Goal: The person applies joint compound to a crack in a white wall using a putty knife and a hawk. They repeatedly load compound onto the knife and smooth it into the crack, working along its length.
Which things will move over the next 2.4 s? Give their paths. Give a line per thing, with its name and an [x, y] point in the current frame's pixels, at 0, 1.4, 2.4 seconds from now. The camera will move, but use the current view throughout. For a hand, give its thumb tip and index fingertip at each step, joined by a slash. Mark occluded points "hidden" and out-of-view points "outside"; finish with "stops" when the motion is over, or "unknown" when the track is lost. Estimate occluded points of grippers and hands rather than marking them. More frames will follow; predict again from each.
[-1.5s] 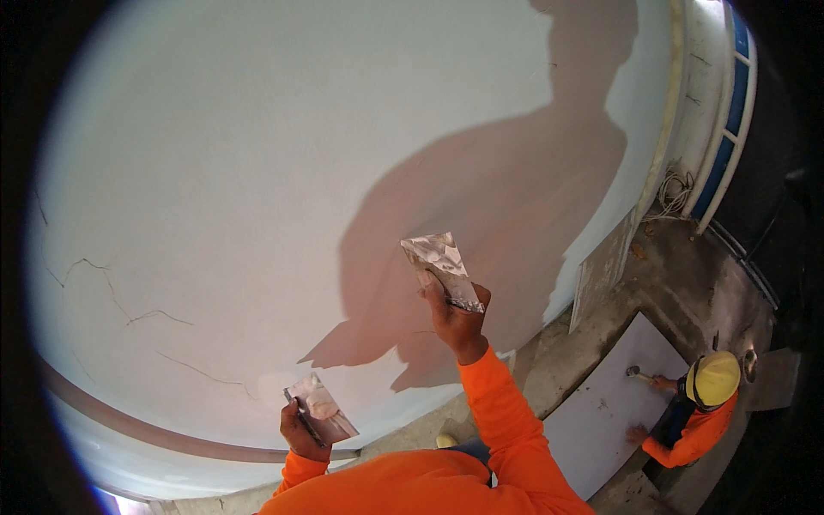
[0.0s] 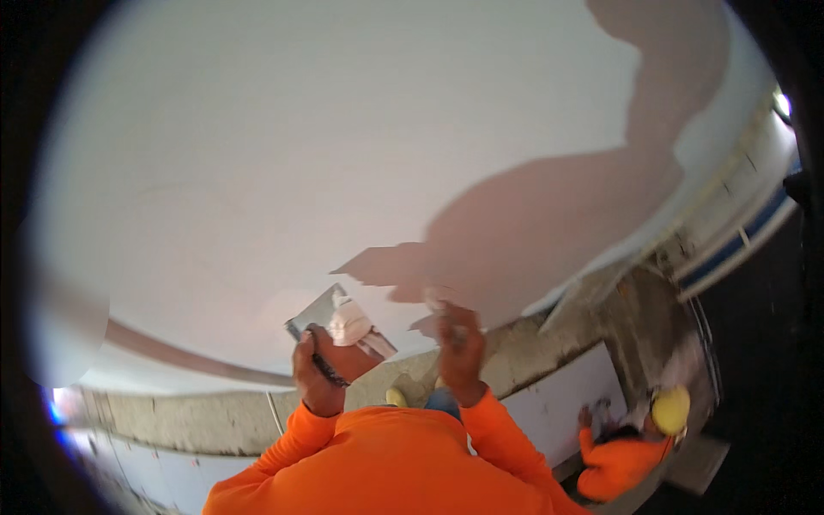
wide metal scraper with putty blob: [340, 333] [263, 372] [219, 417]
small metal putty scraper: [444, 313] hidden [189, 378]
left hand: [303, 335]/[322, 333] [261, 403]/[263, 378] [217, 429]/[212, 424]
right hand: [439, 328]/[444, 305] [294, 376]/[283, 373] [187, 362]/[191, 370]

